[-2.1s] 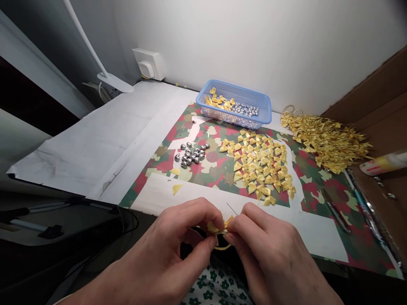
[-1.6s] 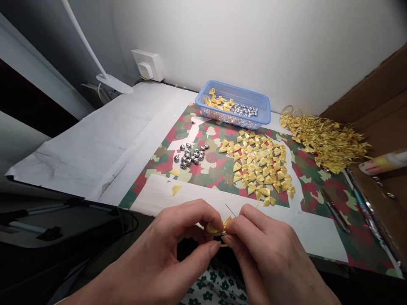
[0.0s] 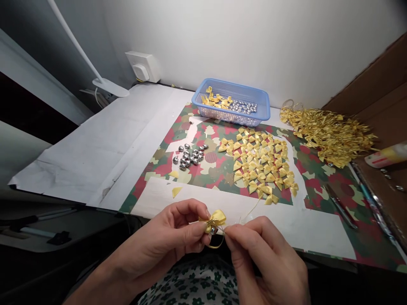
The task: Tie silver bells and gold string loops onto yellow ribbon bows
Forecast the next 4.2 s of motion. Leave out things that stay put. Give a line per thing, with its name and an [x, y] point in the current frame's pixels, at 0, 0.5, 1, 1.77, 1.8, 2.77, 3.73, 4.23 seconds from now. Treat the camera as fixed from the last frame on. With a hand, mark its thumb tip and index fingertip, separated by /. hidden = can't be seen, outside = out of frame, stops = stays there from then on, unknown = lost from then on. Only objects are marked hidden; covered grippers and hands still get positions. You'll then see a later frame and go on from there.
yellow ribbon bow with silver bell and gold loop: [214, 223] [214, 221] [214, 224] [214, 225] [214, 225] [219, 241] [223, 240] [217, 241]
left hand: [209, 225]/[206, 222] [211, 224]/[207, 220] [211, 226]/[208, 222] [211, 229]/[208, 226] [211, 229]/[209, 226] [222, 244]/[218, 247] [223, 240]/[223, 246] [216, 243]/[221, 252]
right hand: [236, 239]/[226, 239] [238, 238]/[225, 238] [236, 239]/[222, 239] [239, 239]/[222, 235] [240, 239]/[221, 235] [229, 242]/[218, 254] [242, 231]/[243, 214] [226, 241]/[226, 246]

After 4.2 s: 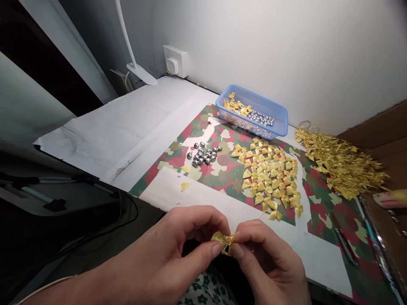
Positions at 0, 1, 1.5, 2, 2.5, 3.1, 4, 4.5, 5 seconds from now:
yellow ribbon bow with silver bell and gold loop: [225, 241] [227, 231] [223, 225] [229, 241] [229, 251] [228, 254] [234, 262] stops
left hand: [225, 243]/[228, 253] [228, 234]/[226, 242] [221, 226]/[219, 229] [233, 245]/[227, 243] [229, 253]/[224, 257] [226, 257]/[222, 263] [230, 268]/[231, 264] stops
right hand: [234, 243]/[233, 249] [241, 244]/[228, 240] unknown

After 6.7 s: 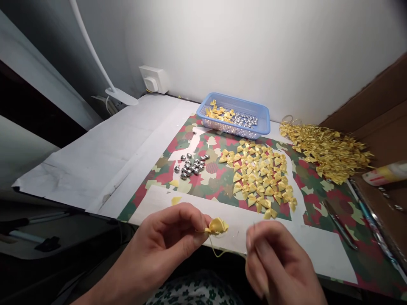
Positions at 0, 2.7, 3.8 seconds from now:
yellow ribbon bow with silver bell and gold loop: [216, 228] [208, 227] [213, 239]
left hand: [208, 231]/[201, 236] [206, 230]/[193, 234] [214, 241]/[199, 241]
right hand: [253, 230]/[244, 238] [240, 246]/[235, 223] unknown

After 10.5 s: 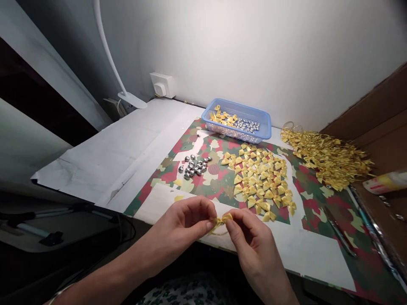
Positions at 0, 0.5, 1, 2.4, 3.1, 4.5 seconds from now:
yellow ribbon bow with silver bell and gold loop: [221, 221] [222, 204] [224, 210] [217, 214] [222, 224] [231, 204]
left hand: [218, 219]/[215, 225] [216, 217]/[220, 226] [230, 214]/[221, 224] [231, 216]/[223, 228] [216, 214]/[200, 227] [238, 205]/[230, 203]

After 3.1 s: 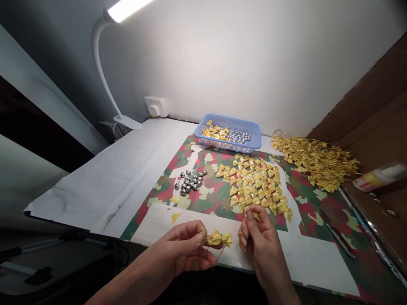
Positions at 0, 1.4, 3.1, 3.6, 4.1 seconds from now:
yellow ribbon bow with silver bell and gold loop: [220, 240] [228, 219] [242, 247] [242, 248] [245, 245]
left hand: [213, 230]/[199, 246] [235, 218]/[228, 217] [245, 253]/[244, 257] [242, 255]/[242, 259] [250, 245]/[247, 249]
right hand: [248, 209]/[245, 216] [334, 236]/[316, 239] unknown

